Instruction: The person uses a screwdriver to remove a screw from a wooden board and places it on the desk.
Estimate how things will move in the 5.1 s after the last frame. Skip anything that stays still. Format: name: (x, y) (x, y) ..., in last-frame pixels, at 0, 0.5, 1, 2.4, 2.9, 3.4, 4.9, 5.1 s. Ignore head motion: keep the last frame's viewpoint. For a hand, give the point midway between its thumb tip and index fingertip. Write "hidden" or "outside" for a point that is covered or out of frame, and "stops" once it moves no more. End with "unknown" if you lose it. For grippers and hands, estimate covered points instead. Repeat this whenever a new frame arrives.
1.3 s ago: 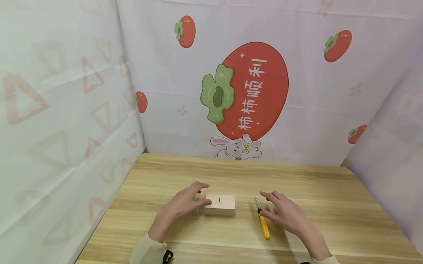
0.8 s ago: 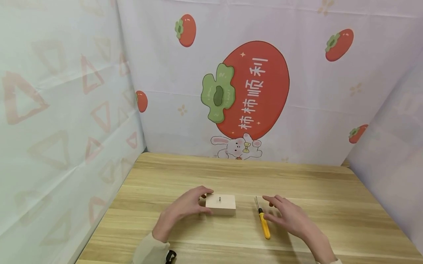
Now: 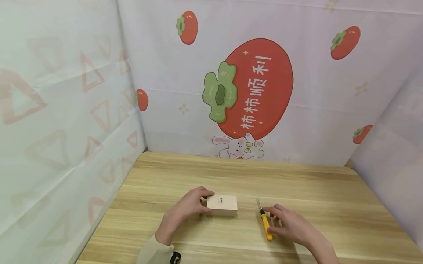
yellow-handled screwdriver: (265, 222) (265, 222) (267, 221) (265, 207) (262, 208) (258, 202) (234, 186) (231, 185)
right hand: (265, 222) (263, 230) (266, 235) (264, 217) (262, 213) (258, 207) (236, 185) (231, 183)

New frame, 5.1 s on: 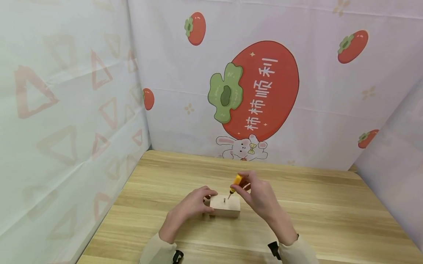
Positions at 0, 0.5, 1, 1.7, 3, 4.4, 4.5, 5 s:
right hand: (236, 183) (230, 183) (229, 181) (224, 181) (227, 183) (230, 180) (229, 181) (229, 184)

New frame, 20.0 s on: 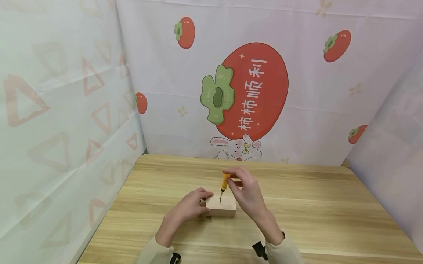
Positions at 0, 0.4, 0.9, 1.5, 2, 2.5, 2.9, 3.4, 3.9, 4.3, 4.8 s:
yellow-handled screwdriver: (224, 186) (224, 186) (224, 185) (222, 185) (223, 184) (223, 185) (223, 185) (224, 184) (225, 184) (228, 183) (240, 182)
right hand: (224, 178) (223, 180) (224, 179) (222, 179) (224, 178) (222, 179) (223, 178) (224, 177) (225, 177) (230, 177) (242, 178)

